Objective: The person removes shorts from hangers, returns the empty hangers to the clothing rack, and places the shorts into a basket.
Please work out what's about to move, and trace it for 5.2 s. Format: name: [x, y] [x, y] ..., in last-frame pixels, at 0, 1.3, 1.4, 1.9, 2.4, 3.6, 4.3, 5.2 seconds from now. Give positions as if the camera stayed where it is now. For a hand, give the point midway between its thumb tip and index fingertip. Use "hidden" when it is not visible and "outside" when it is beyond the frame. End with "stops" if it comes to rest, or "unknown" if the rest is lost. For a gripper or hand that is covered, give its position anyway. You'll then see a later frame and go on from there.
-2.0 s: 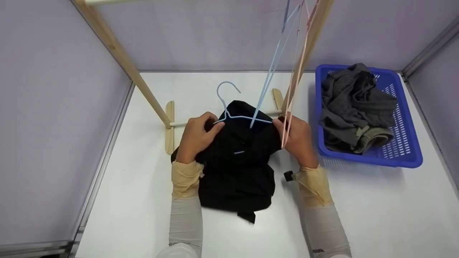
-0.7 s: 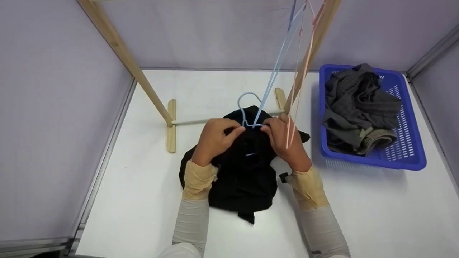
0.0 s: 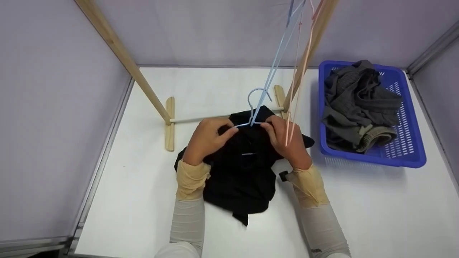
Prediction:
light blue wire hanger: [250, 131] [267, 118] [267, 118] [268, 119] [259, 122] [235, 133] [218, 129] [211, 129]
left hand: [237, 129] [205, 123] [205, 124] [207, 127] [211, 131] [241, 124] [224, 119] [213, 119]
right hand: [264, 125] [283, 116] [283, 116] [284, 116] [275, 119] [254, 130] [266, 122] [277, 117]

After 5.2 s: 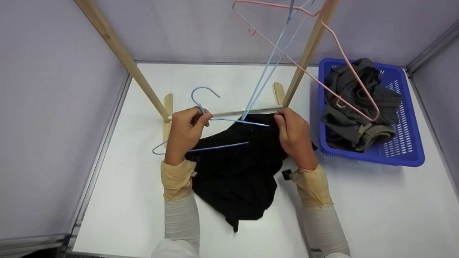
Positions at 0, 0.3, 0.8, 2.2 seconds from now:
right hand: [276, 115] [279, 114] [285, 111] unknown

